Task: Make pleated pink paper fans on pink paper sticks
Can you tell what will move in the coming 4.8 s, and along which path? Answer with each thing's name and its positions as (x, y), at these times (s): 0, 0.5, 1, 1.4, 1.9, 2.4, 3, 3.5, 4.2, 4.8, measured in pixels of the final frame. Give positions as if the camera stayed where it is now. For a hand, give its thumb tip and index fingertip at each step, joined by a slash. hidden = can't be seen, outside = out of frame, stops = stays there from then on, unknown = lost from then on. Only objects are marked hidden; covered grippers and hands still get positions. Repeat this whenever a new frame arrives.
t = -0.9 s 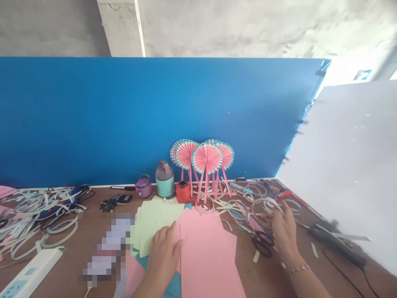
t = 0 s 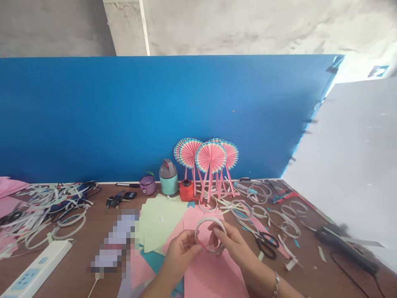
white double-sided tape roll: (210, 235) (208, 234) (232, 210) (225, 214) (214, 226) (209, 236) (209, 234) (205, 240) (210, 231) (236, 215)
left hand: (202, 247)/(200, 234) (194, 235)/(191, 243) (152, 211)/(152, 214) (155, 214)/(143, 205) (188, 237)/(194, 237) (194, 242)/(194, 245) (178, 225)/(176, 212) (191, 242)/(197, 234) (182, 230)/(183, 235) (178, 223)/(170, 219)
right hand: (215, 227)/(210, 232) (212, 236)/(206, 243) (232, 216)/(227, 217) (224, 224)/(218, 223) (224, 230)/(216, 237) (222, 240)/(213, 248) (215, 247)/(207, 251) (215, 265)/(206, 263) (212, 253)/(208, 253) (223, 229)/(220, 232)

